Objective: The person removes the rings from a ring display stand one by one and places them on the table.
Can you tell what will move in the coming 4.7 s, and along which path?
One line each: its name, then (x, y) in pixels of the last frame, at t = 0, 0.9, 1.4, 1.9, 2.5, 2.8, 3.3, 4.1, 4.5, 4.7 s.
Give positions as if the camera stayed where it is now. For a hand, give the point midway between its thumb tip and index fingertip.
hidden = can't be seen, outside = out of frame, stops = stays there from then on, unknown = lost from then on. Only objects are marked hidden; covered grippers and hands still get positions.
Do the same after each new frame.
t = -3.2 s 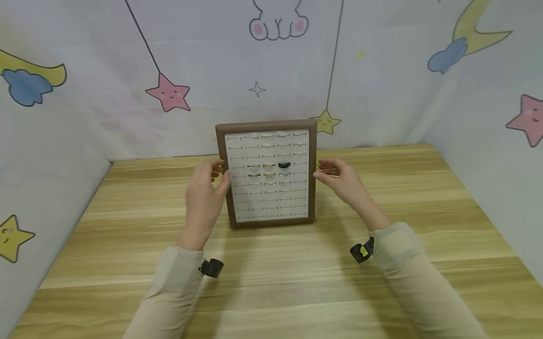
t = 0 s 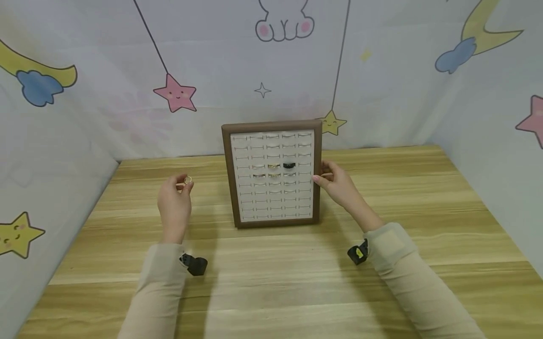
thin silver ring: (188, 179) (189, 206) stops
dark silver ring: (259, 176) (259, 176) (259, 176) (259, 176) (259, 176) (259, 176) (260, 176) (230, 170) (187, 171) (176, 180)
left hand: (188, 179) (186, 203) (186, 201) (197, 177) (248, 175) (257, 178) (258, 180) (228, 171) (186, 172) (176, 180)

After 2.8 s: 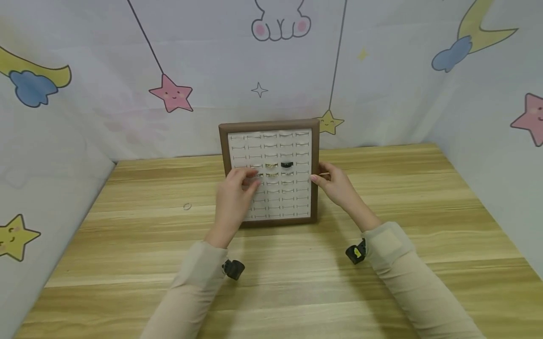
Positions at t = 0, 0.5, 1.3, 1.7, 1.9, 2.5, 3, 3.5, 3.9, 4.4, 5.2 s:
dark silver ring: (258, 175) (258, 176) (228, 170) (184, 171) (173, 181) (171, 203) (176, 207) stops
left hand: (255, 178) (256, 180) (226, 171) (184, 172) (173, 180) (168, 201) (173, 206) (173, 203) (183, 183) (219, 165) (269, 169)

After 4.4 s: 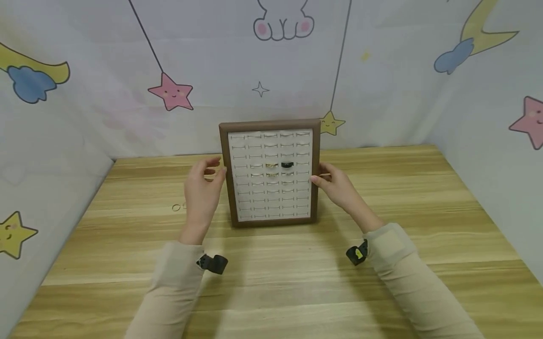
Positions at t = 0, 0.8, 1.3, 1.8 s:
left hand: (219, 164) (270, 169) (269, 171) (269, 174)

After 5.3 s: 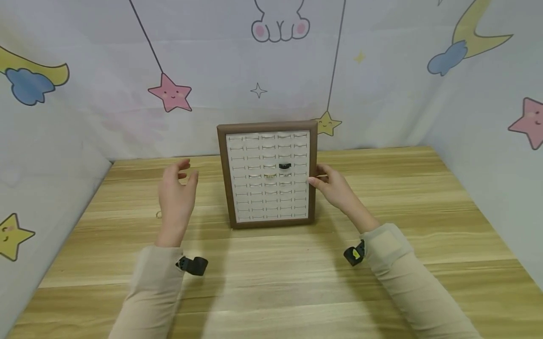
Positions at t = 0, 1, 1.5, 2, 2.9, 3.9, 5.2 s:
gold ring: (270, 177) (270, 177) (272, 177) (264, 176) (162, 188) (150, 217) (151, 217)
left hand: (191, 167) (267, 178) (268, 180) (261, 180) (161, 186) (148, 214) (191, 159)

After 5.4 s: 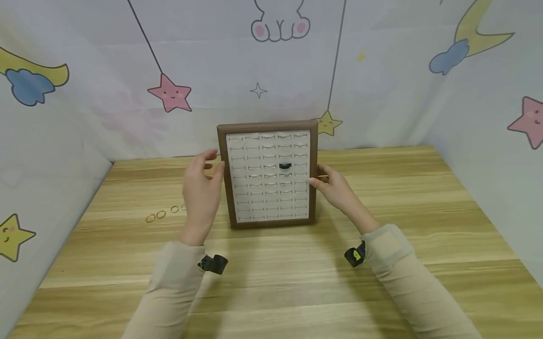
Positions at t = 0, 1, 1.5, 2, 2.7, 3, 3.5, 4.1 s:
wide black ring: (285, 166) (287, 165) (287, 167) (285, 168) (220, 158) (179, 169) (139, 205) (133, 222)
left hand: (217, 158) (283, 169) (282, 170) (281, 173) (218, 157) (178, 169) (137, 203) (132, 220)

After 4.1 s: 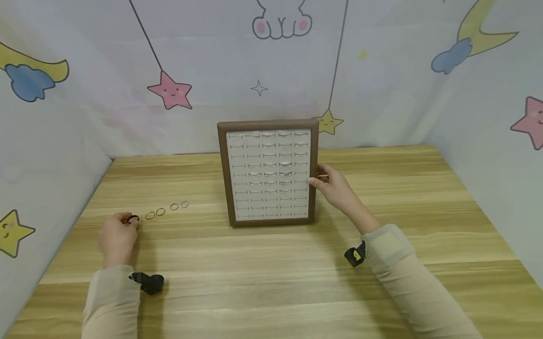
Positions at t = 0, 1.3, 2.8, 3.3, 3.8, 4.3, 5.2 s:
thin silver ring: (286, 173) (286, 173) (286, 173) (289, 175) (288, 178) (234, 167) (128, 207)
left hand: (132, 217) (156, 176) (284, 176) (284, 178) (282, 181) (232, 167) (126, 205)

